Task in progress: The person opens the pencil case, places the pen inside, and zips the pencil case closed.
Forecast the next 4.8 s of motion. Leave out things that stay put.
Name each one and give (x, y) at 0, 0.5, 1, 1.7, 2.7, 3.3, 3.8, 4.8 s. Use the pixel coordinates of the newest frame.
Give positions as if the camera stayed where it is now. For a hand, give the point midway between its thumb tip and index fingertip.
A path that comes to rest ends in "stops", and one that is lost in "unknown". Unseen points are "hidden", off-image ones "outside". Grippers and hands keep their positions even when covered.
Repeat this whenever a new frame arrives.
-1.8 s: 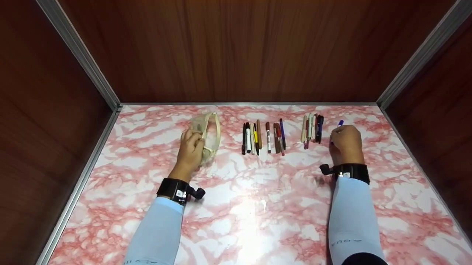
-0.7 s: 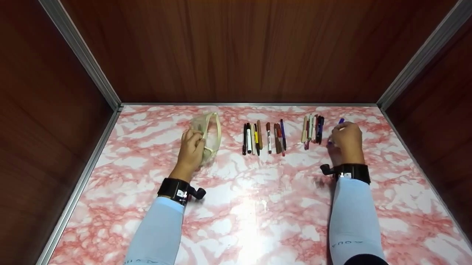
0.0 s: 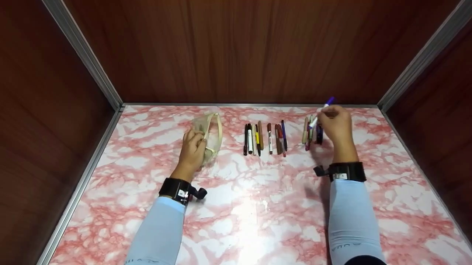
white marker with blue cap: (321, 113) (294, 114) (260, 115) (225, 128) (209, 136) stops
right hand: (323, 111) (297, 112) (263, 114) (228, 126) (251, 125) (299, 118) (327, 121) (325, 128)

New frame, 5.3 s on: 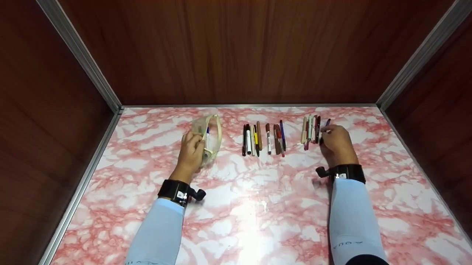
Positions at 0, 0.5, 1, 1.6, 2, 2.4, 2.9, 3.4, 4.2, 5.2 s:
dark blue pen: (324, 130) (327, 133) (328, 135) (329, 132) (325, 125) (304, 113) (260, 113) (227, 125) (208, 137) (209, 135)
right hand: (325, 129) (328, 133) (330, 136) (332, 137) (326, 122) (306, 111) (263, 113) (230, 124) (213, 133) (286, 118)

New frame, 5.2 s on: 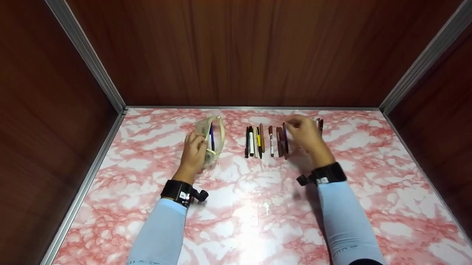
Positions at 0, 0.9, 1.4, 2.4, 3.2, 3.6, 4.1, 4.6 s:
black pen: (322, 127) (322, 127) (321, 132) (328, 135) (331, 131) (323, 126) (305, 118) (263, 117)
right hand: (289, 121) (327, 126) (322, 131) (331, 138) (331, 127) (326, 123) (309, 114) (266, 113)

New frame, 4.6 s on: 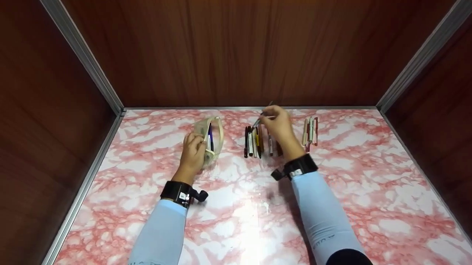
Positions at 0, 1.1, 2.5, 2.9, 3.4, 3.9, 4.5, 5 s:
black pen: (262, 117) (211, 135) hidden hidden hidden hidden hidden hidden
right hand: (265, 112) (218, 133) (302, 117) (319, 120) (319, 128) (317, 131) (320, 133) (325, 137)

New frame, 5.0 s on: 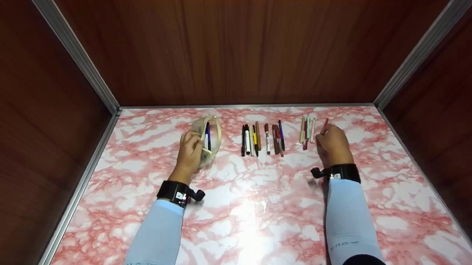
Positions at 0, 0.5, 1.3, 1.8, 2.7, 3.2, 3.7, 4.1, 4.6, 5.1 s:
pen with red cap: (322, 130) (326, 131) (317, 118) (280, 113) (215, 131) (208, 138) hidden hidden hidden hidden
right hand: (323, 135) (327, 132) (317, 117) (279, 116) (217, 131) (210, 137) (245, 126) (289, 119) (315, 121) (312, 128)

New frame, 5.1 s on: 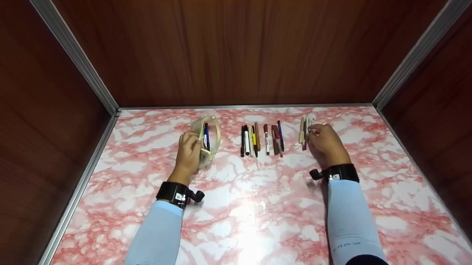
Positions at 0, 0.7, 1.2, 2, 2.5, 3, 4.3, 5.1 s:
slim white pen: (311, 129) (315, 129) (318, 132) (308, 125) (289, 117) (244, 120) hidden hidden
right hand: (311, 128) (318, 134) (320, 131) (314, 120) (291, 115) (247, 117) (223, 130) (310, 119)

